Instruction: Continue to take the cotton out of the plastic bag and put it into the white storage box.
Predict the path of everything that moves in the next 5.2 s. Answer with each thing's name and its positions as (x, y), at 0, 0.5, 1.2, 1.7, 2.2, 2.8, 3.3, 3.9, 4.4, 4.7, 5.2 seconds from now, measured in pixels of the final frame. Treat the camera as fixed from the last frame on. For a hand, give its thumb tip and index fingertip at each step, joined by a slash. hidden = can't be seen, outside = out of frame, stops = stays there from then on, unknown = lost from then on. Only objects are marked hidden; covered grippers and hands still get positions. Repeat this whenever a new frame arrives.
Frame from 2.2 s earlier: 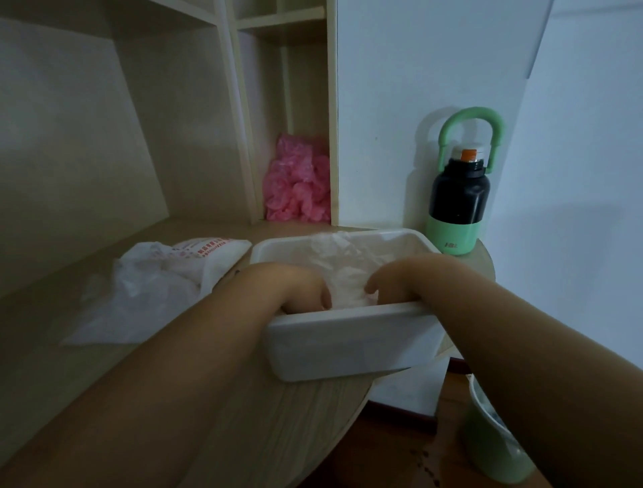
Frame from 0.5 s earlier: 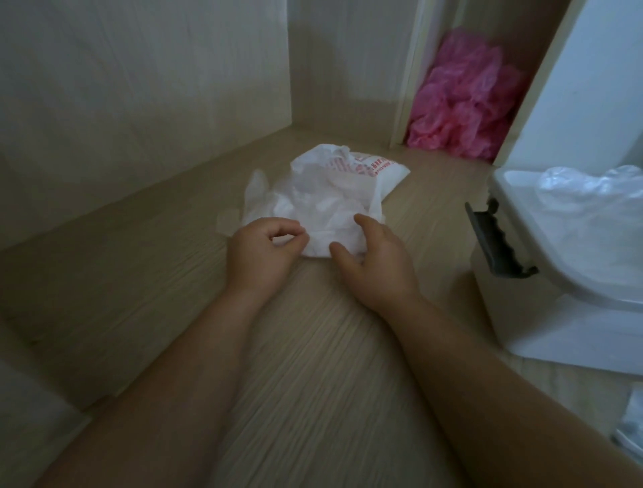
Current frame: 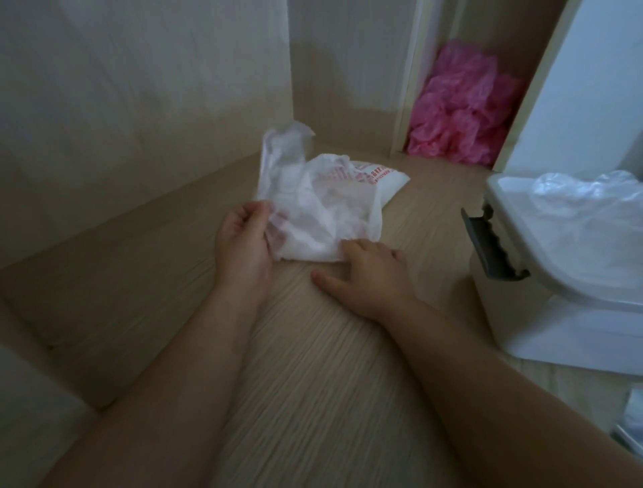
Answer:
translucent plastic glove: (299, 191) (295, 202) (540, 151) outside (613, 249) hidden hidden hidden hidden hidden hidden
left hand: (270, 205)/(268, 207) (255, 167)/(268, 164) (481, 123)/(474, 96) outside/(634, 219) (576, 298)/(582, 295) (428, 160)/(436, 146) (314, 252)/(304, 233) (307, 251)/(309, 247) (294, 222)/(289, 224) (284, 156)/(280, 162) (290, 68)/(296, 87)
right hand: (313, 268)/(337, 229) (311, 202)/(332, 208) (615, 74)/(593, 96) outside outside/(610, 275) (462, 169)/(452, 160) (343, 257)/(350, 231) (329, 263)/(342, 230) (309, 276)/(329, 239) (318, 247)/(350, 204) (336, 198)/(349, 212)

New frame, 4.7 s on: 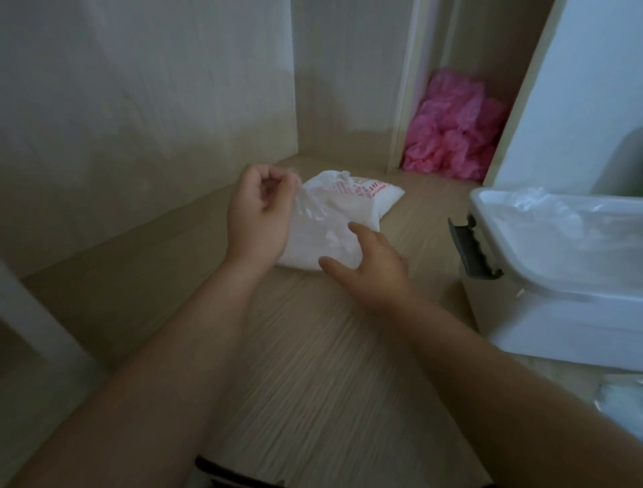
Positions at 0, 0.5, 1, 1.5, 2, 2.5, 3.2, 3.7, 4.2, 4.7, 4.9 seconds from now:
translucent plastic glove: (313, 223) (322, 228) (397, 202) (409, 205) (418, 173) (395, 157) (473, 183) (626, 246) (576, 252) hidden hidden
left hand: (291, 173)/(288, 178) (298, 104)/(303, 118) (383, 158)/(377, 181) (427, 168)/(436, 154) (423, 159)/(416, 169) (394, 157)/(410, 146) (410, 97)/(372, 92) (620, 249)/(593, 204) (543, 280)/(536, 272) (513, 188)/(530, 175) (376, 181)/(384, 171)
right hand: (320, 254)/(349, 215) (336, 209)/(347, 221) (425, 148)/(420, 165) (466, 121)/(470, 154) (489, 130)/(491, 96) (457, 103)/(450, 110) (555, 151)/(572, 158) outside (607, 295)/(573, 273) (544, 188)/(527, 189) (419, 178)/(403, 161)

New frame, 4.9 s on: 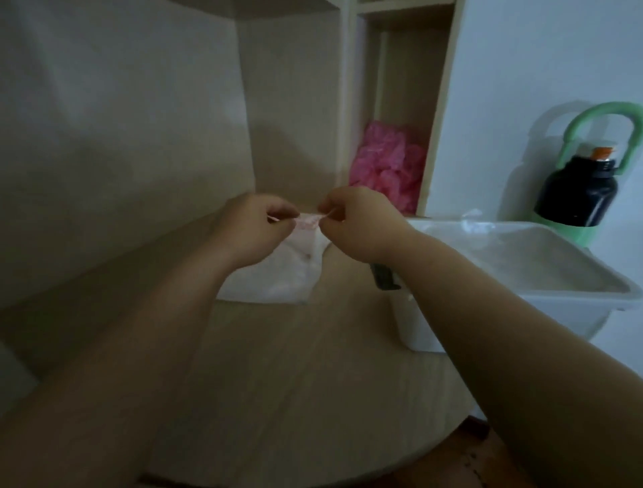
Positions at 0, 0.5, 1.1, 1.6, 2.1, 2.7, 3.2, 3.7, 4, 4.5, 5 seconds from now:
translucent plastic glove: hidden (265, 267) (263, 271) (255, 262) (235, 252) (290, 213) (461, 225) (473, 209) (484, 253) (484, 265) (467, 263)
left hand: (298, 219)/(307, 211) (261, 281)/(250, 265) (253, 285)/(255, 286) (224, 252)/(226, 254) (190, 204)/(193, 209) (235, 175)/(212, 178) (471, 204)/(437, 160) (438, 174)/(447, 162) (452, 240)/(474, 256) (468, 287)/(466, 271) (438, 298)/(437, 302)
right hand: (328, 216)/(319, 202) (288, 292)/(298, 265) (272, 296)/(290, 264) (262, 305)/(289, 267) (240, 269)/(278, 236) (332, 183)/(355, 147) (500, 184)/(506, 148) (517, 186)/(516, 159) (529, 231)/(491, 217) (518, 237)/(505, 204) (500, 297)/(484, 290)

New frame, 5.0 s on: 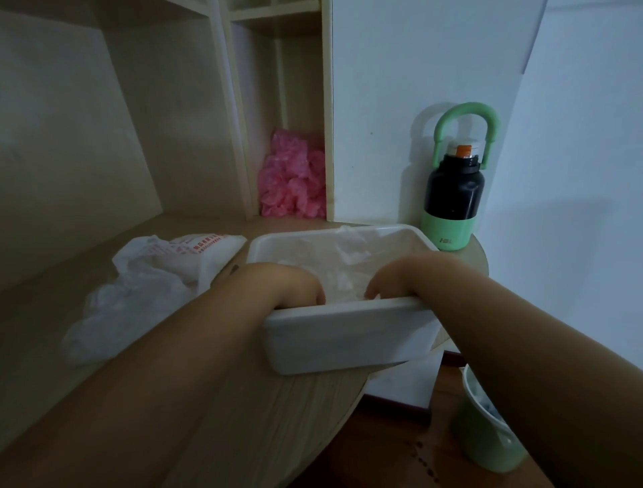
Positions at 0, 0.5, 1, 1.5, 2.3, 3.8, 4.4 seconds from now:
translucent plastic glove: hidden hidden hidden (145, 306) (115, 301) (355, 258) (344, 279)
left hand: (316, 313)/(321, 315) (291, 235)/(300, 234) (119, 304)/(128, 289) (137, 334)/(128, 327) (81, 310)/(86, 311) (341, 278)/(331, 249) (323, 304)/(329, 289)
right hand: (376, 303)/(369, 295) (344, 217)/(337, 217) (139, 292)/(147, 266) (166, 332)/(175, 301) (118, 361)/(156, 320) (391, 225)/(400, 201) (364, 305)/(364, 293)

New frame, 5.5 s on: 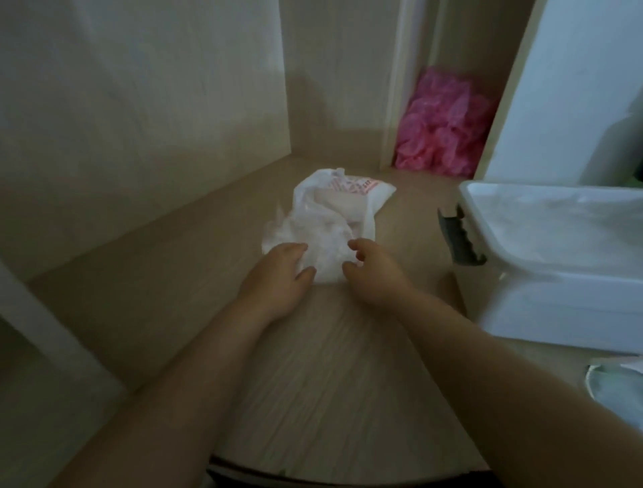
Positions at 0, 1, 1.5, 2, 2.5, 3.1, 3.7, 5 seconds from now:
translucent plastic glove: (313, 236) (320, 227) (303, 221) (366, 172) (560, 211) (564, 237) hidden hidden
left hand: (313, 263)/(304, 241) (284, 228)/(284, 229) (264, 164)/(264, 168) (326, 177)/(294, 139) (527, 182)/(528, 158) (553, 262)/(548, 225) (532, 151)/(538, 135) (307, 246)/(319, 243)
right hand: (343, 259)/(347, 236) (315, 288)/(334, 255) (322, 229)/(328, 228) (428, 129)/(411, 141) (618, 175)/(607, 190) (583, 257)/(566, 219) (571, 176)/(535, 167) (330, 273)/(341, 254)

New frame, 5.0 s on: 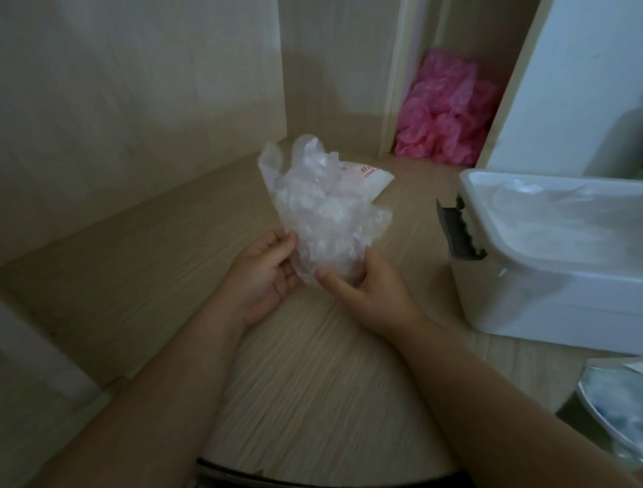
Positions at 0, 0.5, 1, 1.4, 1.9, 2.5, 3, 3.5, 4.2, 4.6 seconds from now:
translucent plastic glove: (321, 211) (322, 221) (319, 238) (318, 240) (295, 219) (346, 169) (534, 110) (545, 204) outside (581, 187)
left hand: (296, 235)/(309, 232) (287, 233)/(284, 239) (288, 250)/(291, 232) (285, 241)/(292, 230) (258, 230)/(263, 222) (297, 142)/(258, 137) (511, 110)/(497, 129) (494, 109)/(473, 89) outside (581, 137)/(530, 104)
right hand: (318, 264)/(332, 244) (364, 246)/(363, 245) (342, 262)/(353, 219) (296, 309)/(332, 221) (330, 249)/(359, 219) (371, 133)/(375, 149) (568, 109)/(551, 139) outside outside outside

